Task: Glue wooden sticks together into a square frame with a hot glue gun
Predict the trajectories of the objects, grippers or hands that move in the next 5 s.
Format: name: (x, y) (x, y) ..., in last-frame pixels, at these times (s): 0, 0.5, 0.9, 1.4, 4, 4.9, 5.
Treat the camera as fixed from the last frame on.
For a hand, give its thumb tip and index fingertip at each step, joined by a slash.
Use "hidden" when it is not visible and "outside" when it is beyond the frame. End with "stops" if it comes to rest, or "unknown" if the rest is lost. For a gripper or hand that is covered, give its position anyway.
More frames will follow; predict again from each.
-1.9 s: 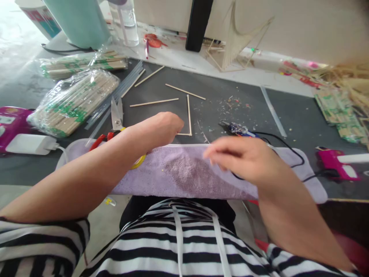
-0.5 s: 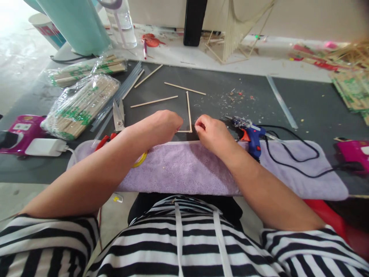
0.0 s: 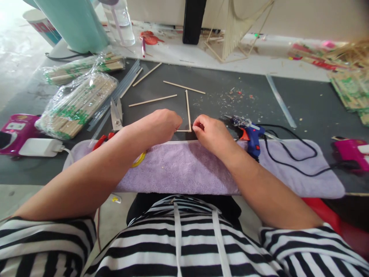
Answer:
left hand: (171, 128)/(172, 133) (170, 129)/(172, 133) (170, 130)/(173, 134) (172, 129)/(173, 134) (153, 201)/(147, 212) (189, 88)/(183, 93) (189, 93)/(186, 97)
right hand: (196, 127)/(192, 129) (196, 127)/(192, 129) (195, 128)/(192, 129) (196, 128)/(192, 130) (316, 149)/(339, 130) (162, 170)/(160, 171) (158, 165)/(158, 165)

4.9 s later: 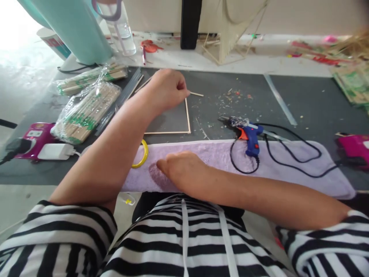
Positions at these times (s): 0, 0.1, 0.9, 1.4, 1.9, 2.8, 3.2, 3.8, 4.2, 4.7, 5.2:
thin wooden stick: (153, 104) (153, 104) (153, 104) (153, 104) (153, 104) (153, 104) (153, 104) (153, 104) (161, 102) (176, 107) hidden
left hand: (187, 92)/(183, 97) (188, 97)/(186, 100) (181, 113)/(180, 116) (176, 120)/(179, 126) (179, 129)/(179, 133) (181, 128)/(181, 134) (181, 127)/(180, 134) (171, 120)/(172, 124) (161, 104)/(161, 100) (169, 116)/(171, 118) (177, 131)/(177, 134)
right hand: (165, 169)/(164, 171) (161, 165)/(162, 165) (250, 214)/(256, 224) (202, 132)/(198, 130) (221, 135)/(220, 133) (205, 142)/(196, 132) (204, 143)/(196, 132) (205, 143)/(196, 132) (209, 139)/(202, 127) (211, 129)/(203, 129) (202, 133)/(195, 131)

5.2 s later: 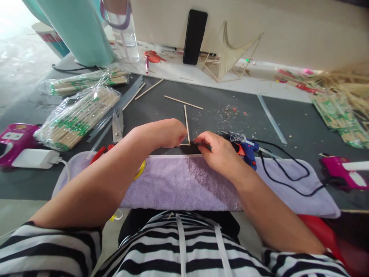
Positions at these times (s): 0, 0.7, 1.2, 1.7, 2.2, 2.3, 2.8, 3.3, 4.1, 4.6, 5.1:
thin wooden stick: hidden hidden (173, 133) (176, 128) (167, 112) (168, 114) (166, 115) stops
thin wooden stick: (184, 102) (184, 102) (184, 102) (184, 102) (184, 102) (184, 102) (184, 102) (184, 102) (187, 103) (187, 104) (192, 93)
left hand: (177, 142)/(177, 146) (178, 140)/(176, 146) (175, 128)/(176, 131) (170, 125)/(171, 129) (159, 116)/(162, 114) (161, 116)/(163, 114) (171, 113)/(171, 114) (179, 104)/(182, 104) (182, 107)/(183, 109) (182, 104)/(186, 105) (187, 99)/(188, 99)
right hand: (202, 147)/(195, 144) (205, 154)/(190, 137) (206, 146)/(196, 126) (208, 134)/(199, 122) (190, 115)/(187, 110) (190, 114)/(187, 110) (187, 114)/(185, 114) (186, 116)/(186, 112) (185, 116)/(185, 108) (186, 117)/(185, 111) (185, 116)/(185, 113)

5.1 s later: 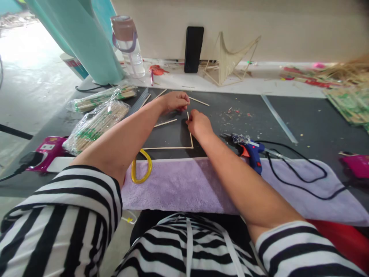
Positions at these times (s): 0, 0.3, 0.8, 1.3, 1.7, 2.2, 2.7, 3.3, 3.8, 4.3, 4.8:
thin wooden stick: (159, 125) (159, 125) (159, 125) (166, 125) (173, 134) (171, 144) stops
left hand: (188, 105)/(189, 105) (189, 123)/(186, 122) (181, 162)/(181, 169) (160, 124)/(162, 125) (175, 134)/(178, 135) (172, 148)/(172, 149) (173, 148)/(174, 150) (174, 145)/(173, 148) stops
right hand: (188, 121)/(188, 118) (188, 122)/(188, 118) (188, 120)/(188, 120) (190, 118)/(188, 119) (196, 112)/(192, 108) (201, 144)/(199, 146) (196, 147)/(195, 150) stops

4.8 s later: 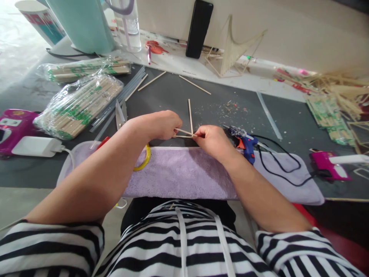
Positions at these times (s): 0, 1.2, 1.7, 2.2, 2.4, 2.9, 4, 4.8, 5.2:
thin wooden stick: (178, 129) (178, 130) (189, 120) (181, 109) (179, 109) (160, 105) (162, 105) (158, 103) (155, 103)
blue hot glue gun: (246, 142) (246, 142) (246, 141) (245, 138) (246, 128) (238, 102) (235, 112) stops
left hand: (174, 133)/(173, 136) (173, 133)/(172, 137) (184, 120)/(183, 125) (178, 111)/(178, 115) (175, 109)/(177, 113) (173, 106)/(178, 108) (178, 105)/(182, 108) (174, 102)/(178, 104) (173, 101)/(177, 104)
right hand: (194, 137)/(194, 140) (202, 132)/(200, 134) (252, 145)/(254, 154) (242, 145)/(244, 147) (249, 135)/(247, 134) (236, 116)/(227, 108) (237, 115)/(225, 112) (234, 116)/(224, 119) (234, 115)/(224, 121)

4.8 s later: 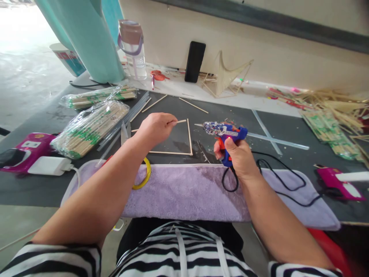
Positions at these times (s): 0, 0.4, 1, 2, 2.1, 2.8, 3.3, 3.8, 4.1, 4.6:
thin wooden stick: (159, 125) (158, 125) (161, 130) (161, 130) (159, 130) (162, 130) (163, 129) (167, 128) stops
left hand: (174, 123)/(178, 124) (173, 122)/(177, 124) (176, 129)/(179, 132) (175, 129)/(178, 131) (173, 128)/(176, 130) (176, 128)/(180, 131) (177, 129)/(181, 131) (181, 129)/(182, 130) stops
right hand: (227, 137)/(220, 139) (227, 136)/(220, 141) (223, 138)/(217, 141) (224, 138)/(218, 143) (225, 137)/(219, 144) (219, 141)/(217, 137) (222, 138)/(217, 141) (227, 137)/(221, 146) stops

